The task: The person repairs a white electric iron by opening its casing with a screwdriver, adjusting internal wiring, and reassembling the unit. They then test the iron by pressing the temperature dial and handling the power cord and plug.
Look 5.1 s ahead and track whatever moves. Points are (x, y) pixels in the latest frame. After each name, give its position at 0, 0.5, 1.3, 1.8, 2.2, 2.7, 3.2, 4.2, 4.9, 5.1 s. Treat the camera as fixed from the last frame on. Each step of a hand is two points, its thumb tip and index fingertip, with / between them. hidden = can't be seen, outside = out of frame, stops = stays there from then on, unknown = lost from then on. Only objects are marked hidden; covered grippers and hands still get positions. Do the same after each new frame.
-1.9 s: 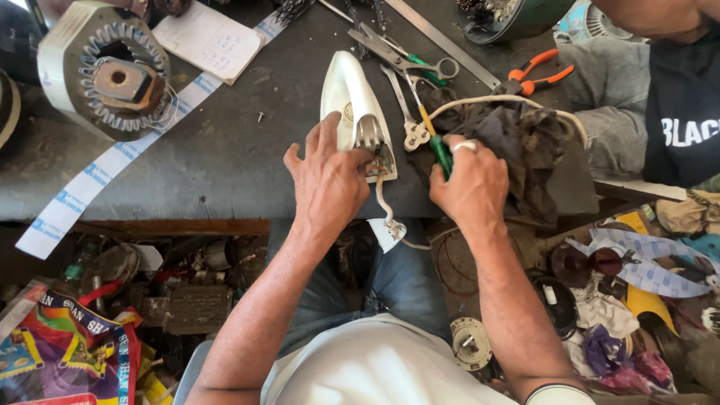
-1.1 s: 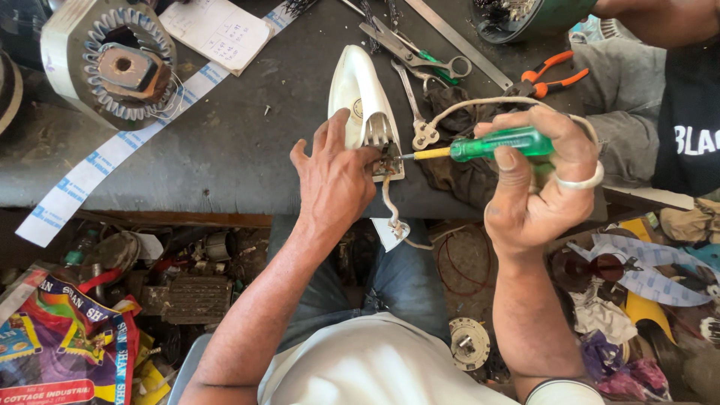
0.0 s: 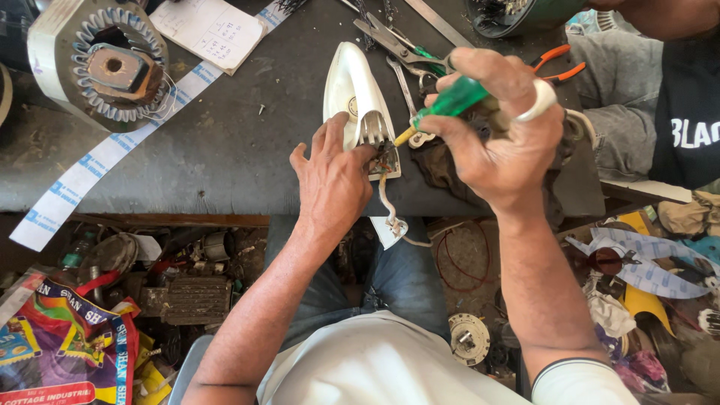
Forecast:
green-handled screwdriver with yellow shaft: (439, 110) (424, 84) (425, 82) (433, 81) (427, 89) (427, 82) stops
left hand: (358, 171)/(370, 155) (354, 175)/(370, 153) (356, 171)/(366, 148) (361, 184)/(359, 158) (365, 189)/(356, 158) (359, 161)/(340, 126) (351, 156)/(347, 134) (356, 148)/(347, 136) (357, 149)/(350, 134) (360, 149)/(354, 132)
right hand: (420, 115)/(459, 59) (392, 103)/(437, 28) (399, 105)/(430, 16) (409, 94)/(434, 13) (399, 96)/(419, 19) (410, 100)/(431, 12) (415, 92)/(431, 10) (406, 95)/(429, 5) (408, 89)/(424, 5) (407, 91)/(418, 7)

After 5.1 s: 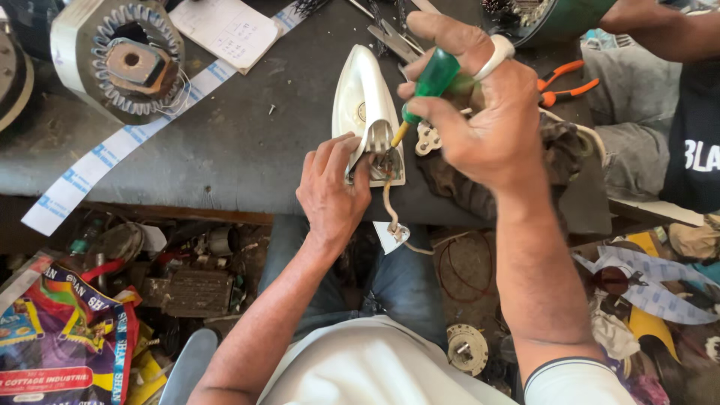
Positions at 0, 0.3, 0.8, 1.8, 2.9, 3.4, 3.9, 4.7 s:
green-handled screwdriver with yellow shaft: (425, 92) (426, 96) (419, 97) (417, 96) (414, 137) (447, 124) (433, 105) (437, 90)
white electric iron: (367, 114) (364, 115) (366, 116) (372, 113) (374, 94) (376, 102) stops
left hand: (364, 158)/(358, 142) (362, 160)/(354, 142) (365, 160)/(358, 142) (377, 181)/(369, 169) (386, 196)/(387, 180) (394, 195)/(368, 168) (388, 196)/(375, 161) (389, 197)/(375, 164)
right hand: (406, 105)/(418, 25) (398, 108)/(421, 31) (401, 115)/(421, 31) (409, 111)/(423, 38) (400, 155)/(407, 103) (440, 137)/(480, 71) (418, 114)/(452, 48) (423, 101)/(452, 28)

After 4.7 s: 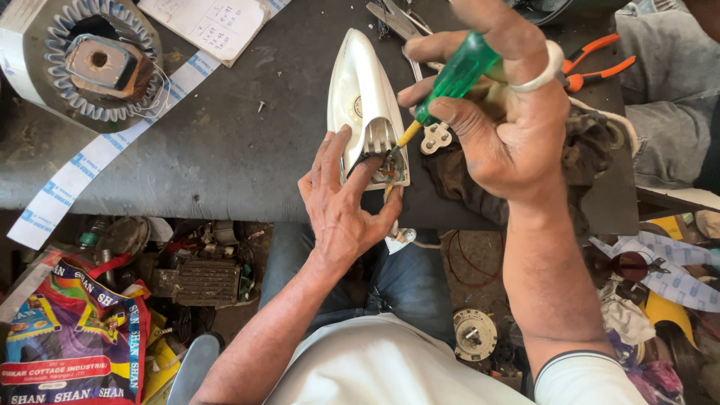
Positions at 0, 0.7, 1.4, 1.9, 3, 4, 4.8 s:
green-handled screwdriver with yellow shaft: (443, 92) (417, 82) (467, 66) (495, 56) stops
white electric iron: (364, 107) (361, 97) (358, 181) stops
white plastic rear cover of the iron: (399, 240) (399, 240) (399, 240) (399, 247) (398, 263) (398, 260) (419, 235)
white power cord with plug: (426, 245) (426, 245) (426, 245) (424, 256) (412, 309) (412, 306) (456, 274)
left hand: (395, 195)/(379, 160) (403, 190)/(372, 155) (382, 272)/(368, 247) (405, 264)/(395, 228) (399, 303)/(401, 249) (408, 293)/(381, 245) (391, 239)/(396, 215)
right hand: (426, 105)/(463, 13) (391, 90)/(410, 12) (490, 141)/(513, 104) (418, 273)/(423, 238) (423, 319)/(439, 281) (439, 256)/(427, 252) (439, 246)/(450, 235)

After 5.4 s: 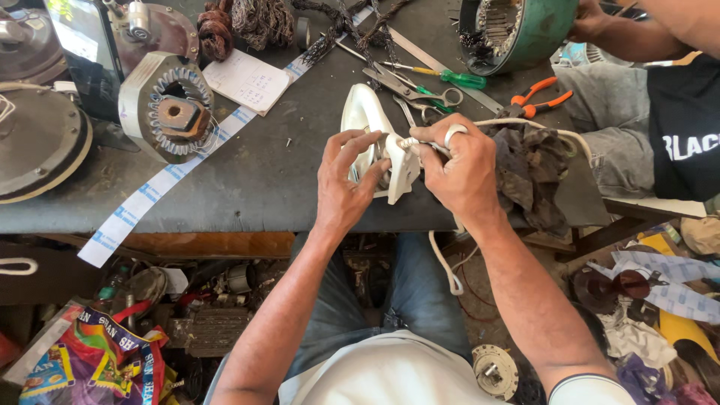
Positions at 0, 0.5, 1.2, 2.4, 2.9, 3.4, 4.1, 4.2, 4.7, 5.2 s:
white electric iron: (366, 126) (363, 129) (360, 127) (358, 130) (365, 138) (371, 141) stops
white plastic rear cover of the iron: (399, 166) (394, 166) (406, 159) (398, 167) (407, 174) stops
white power cord with plug: (439, 245) (432, 248) (441, 209) (422, 233) (421, 220) (433, 232) stops
left hand: (387, 163)/(377, 132) (383, 160)/(375, 128) (392, 158)/(377, 118) (388, 167)/(376, 122) (387, 173)/(375, 127) (385, 174)/(376, 130) stops
right hand: (418, 146)/(416, 131) (405, 153)/(401, 137) (412, 133)/(408, 116) (402, 161)/(410, 146) (420, 214)/(437, 210) (441, 206)/(456, 206) (451, 210)/(470, 218) (451, 213)/(473, 222) (453, 211)/(466, 225) (451, 211)/(461, 221)

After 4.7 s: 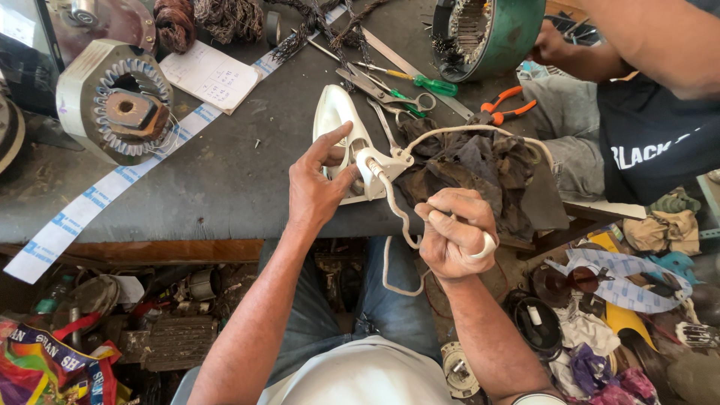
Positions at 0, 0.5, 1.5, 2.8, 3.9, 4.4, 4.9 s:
right hand: (424, 202)/(437, 214) (421, 201)/(432, 210) (423, 199)/(442, 204) (421, 214)/(435, 221) (420, 219)/(438, 222) (424, 222)/(438, 237) (422, 221)/(436, 227)

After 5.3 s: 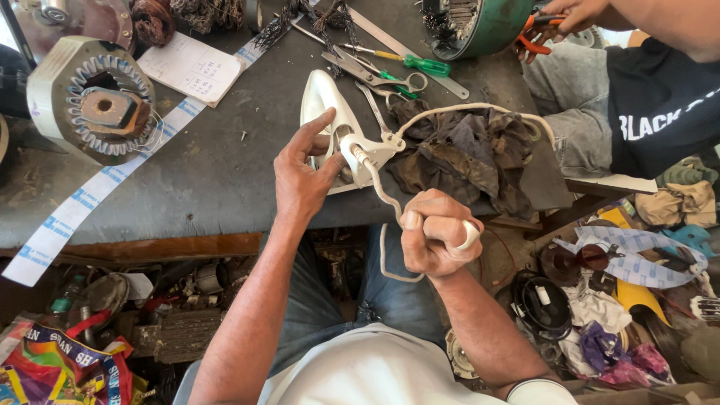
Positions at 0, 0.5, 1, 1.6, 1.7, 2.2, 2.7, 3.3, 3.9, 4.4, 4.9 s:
white electric iron: (331, 121) (321, 112) (316, 108) (313, 115) (319, 114) (314, 110) (295, 117) (311, 117) (317, 115) (326, 113) (319, 108)
white plastic rear cover of the iron: (367, 158) (357, 144) (350, 136) (343, 136) (350, 138) (346, 118) (325, 137) (337, 137) (349, 137) (363, 148) (359, 145)
white power cord with plug: (397, 209) (397, 209) (397, 209) (397, 209) (397, 209) (397, 209) (397, 209) (397, 209) (397, 209) (397, 209) (378, 180)
left hand: (342, 157)/(330, 111) (333, 149)/(319, 102) (329, 136)/(315, 98) (325, 132)/(309, 92) (329, 136)/(317, 94) (325, 116)/(311, 99) (304, 133)/(286, 94) (316, 132)/(301, 98) (327, 138)/(314, 96) (339, 148)/(325, 103) (341, 147)/(327, 99)
right hand: (410, 210)/(424, 225) (451, 268)/(468, 282) (513, 288)/(530, 301) (521, 290)/(536, 298) (511, 291)/(526, 298) (507, 293)/(521, 296) (509, 288)/(523, 288) (513, 291)/(526, 285) (499, 287)/(511, 279) (409, 191)/(422, 192) (343, 190)/(371, 119)

